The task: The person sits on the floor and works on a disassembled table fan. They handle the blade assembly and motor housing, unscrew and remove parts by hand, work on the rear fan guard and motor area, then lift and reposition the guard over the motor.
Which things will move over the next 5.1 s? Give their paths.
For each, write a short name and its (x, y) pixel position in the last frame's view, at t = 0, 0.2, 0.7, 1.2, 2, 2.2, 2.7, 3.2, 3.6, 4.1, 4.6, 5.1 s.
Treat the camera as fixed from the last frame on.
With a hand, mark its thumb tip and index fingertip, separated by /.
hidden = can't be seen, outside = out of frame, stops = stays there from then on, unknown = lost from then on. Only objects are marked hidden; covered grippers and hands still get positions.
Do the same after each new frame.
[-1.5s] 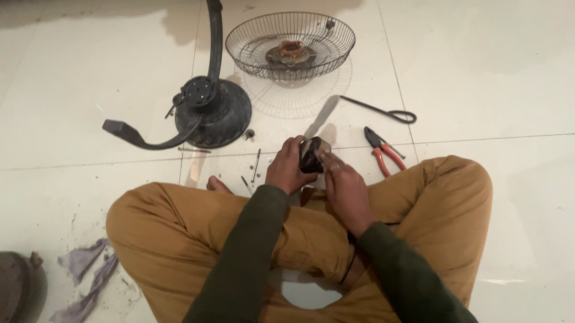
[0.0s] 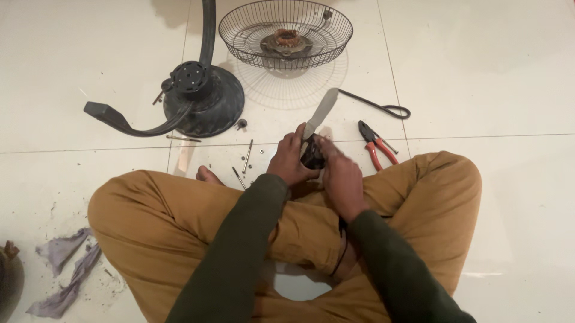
reddish-brown sandpaper piece: (319, 144) (328, 148) (335, 140) (329, 149) (329, 149) (335, 141) (330, 146) (369, 137) (330, 141) (333, 141) (330, 148) (332, 141)
left hand: (319, 172)/(303, 121) (314, 176)/(301, 125) (315, 176)/(298, 123) (317, 174)/(298, 126) (320, 173)/(301, 128) (318, 175)/(299, 129) (318, 175)/(299, 129) (323, 174)/(295, 130) (321, 170)/(300, 126) (320, 173)/(298, 129) (320, 177)/(301, 135) (319, 177)/(301, 135)
right hand: (331, 162)/(319, 139) (329, 147)/(325, 140) (343, 139)/(342, 140) (330, 150)/(341, 142) (332, 143)/(332, 144) (334, 141)/(333, 141) (333, 144)/(333, 145) (373, 129)/(371, 131) (329, 143)/(330, 141) (333, 143)/(337, 144) (330, 144)/(330, 144) (330, 142)/(330, 143)

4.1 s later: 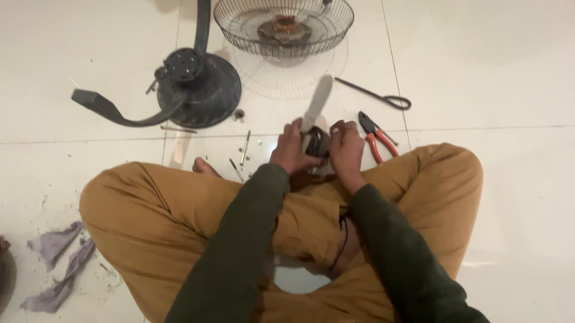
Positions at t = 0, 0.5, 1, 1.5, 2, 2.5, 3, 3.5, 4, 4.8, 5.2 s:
reddish-brown sandpaper piece: (336, 129) (332, 137) (334, 129) (360, 124) (327, 137) (330, 133) (326, 139) (328, 130) (321, 136) (327, 127) (317, 135)
left hand: (322, 163)/(299, 117) (322, 167)/(302, 123) (320, 167)/(302, 123) (316, 169)/(296, 119) (315, 170)/(299, 120) (314, 171)/(301, 123) (315, 169)/(298, 121) (315, 163)/(294, 118) stops
right hand: (336, 131)/(339, 132) (332, 133)/(332, 133) (332, 130)/(332, 132) (362, 123)/(363, 124) (330, 136)/(331, 136) (332, 137)/(334, 135) (330, 136)/(333, 135) (328, 133)/(327, 134) (325, 134)/(326, 132) (323, 130)/(322, 127) (323, 130)/(326, 128)

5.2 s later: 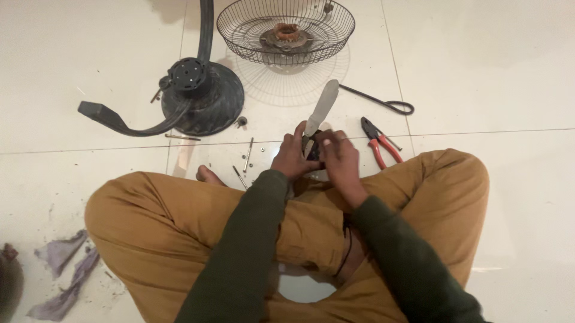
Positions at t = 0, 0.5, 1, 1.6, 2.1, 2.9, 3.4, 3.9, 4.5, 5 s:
black fan motor housing with translucent blades: (313, 147) (320, 144) (311, 130) (296, 131) (295, 123) (312, 142) (314, 145) (308, 146) (316, 147) (315, 148)
reddish-brown sandpaper piece: (323, 138) (346, 128) (428, 103) (403, 119) (391, 121) (338, 141) (339, 131) (331, 133) (341, 133) (329, 130)
left hand: (324, 165)/(305, 119) (328, 166)/(307, 120) (320, 155)/(299, 109) (302, 153)/(284, 112) (309, 139)/(290, 116) (320, 160)/(305, 133) (325, 160)/(303, 128) (321, 166)/(303, 132) (325, 168)/(306, 131) (327, 166)/(309, 129)
right hand: (330, 133)/(333, 131) (343, 130)/(340, 126) (424, 108)/(429, 101) (404, 119)/(405, 119) (392, 120)/(392, 118) (336, 144)/(336, 145) (339, 138)/(342, 134) (329, 140)/(328, 132) (337, 139)/(334, 133) (333, 136)/(336, 129)

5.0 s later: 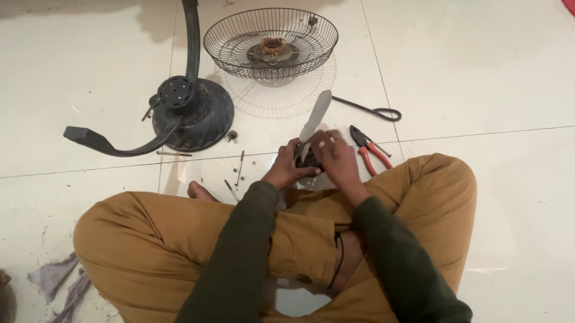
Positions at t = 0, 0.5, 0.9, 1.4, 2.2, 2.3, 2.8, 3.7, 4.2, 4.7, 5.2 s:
black fan motor housing with translucent blades: (306, 157) (312, 154) (311, 154) (312, 153) (308, 153) (311, 157) (307, 154) (290, 128) (291, 129) (322, 158) (254, 118)
reddish-brown sandpaper piece: (319, 139) (333, 140) (334, 132) (340, 142) (329, 142) (332, 137) (325, 140) (323, 167) stops
left hand: (319, 174)/(300, 139) (321, 175)/(301, 139) (321, 173)/(301, 138) (322, 170)/(303, 140) (319, 170)/(300, 141) (319, 176)/(300, 147) (313, 167)/(300, 139) (275, 129)/(303, 134) (277, 131)/(307, 137) (317, 151)/(327, 143) (248, 122)/(242, 114)
right hand: (322, 145)/(326, 137) (340, 139)/(341, 136) (338, 137)/(342, 143) (341, 141)/(341, 147) (331, 147)/(337, 142) (333, 141)/(340, 136) (323, 144)/(327, 141) (351, 134)/(366, 150) (319, 147)/(331, 150) (376, 118)/(344, 156) (341, 130)/(335, 151)

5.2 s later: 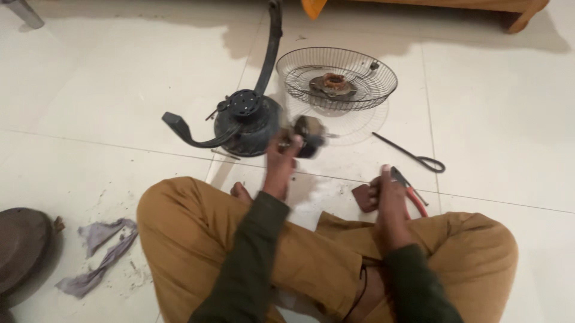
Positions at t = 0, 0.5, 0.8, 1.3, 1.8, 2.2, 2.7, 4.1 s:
black fan motor housing with translucent blades: (304, 136) (222, 75) (229, 83) (224, 85) (224, 87) (223, 85) (231, 92) (228, 88)
left hand: (298, 139)/(292, 131) (225, 73)/(209, 60) (228, 79)/(215, 66) (222, 80)/(210, 69) (222, 82)/(209, 71) (220, 80)/(207, 70) (226, 82)/(216, 73) (224, 101)/(208, 54)
right hand: (385, 167)/(374, 186) (348, 182)/(345, 194) (344, 185)/(341, 195) (340, 186)/(338, 196) (339, 188)/(338, 197) (339, 190)/(338, 198) (339, 191)/(339, 199) (321, 192)/(322, 199)

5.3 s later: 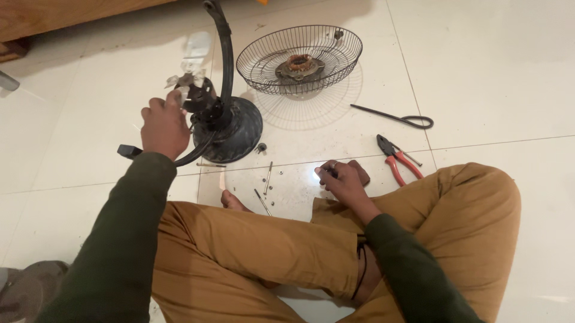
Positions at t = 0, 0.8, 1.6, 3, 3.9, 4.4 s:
wire fan guard with copper motor coil: (299, 66) (299, 66) (299, 66) (351, 94) (341, 112) (341, 112)
left hand: (184, 118)/(176, 95) (185, 131)/(173, 102) (272, 182)/(265, 162) (291, 133)/(288, 126) (360, 172)/(343, 132) (359, 167)/(348, 138)
right hand: (317, 169)/(320, 174) (315, 172)/(318, 176) (317, 172)/(321, 176) (449, 119)/(439, 116) (395, 188)/(400, 186) (384, 191)/(401, 163)

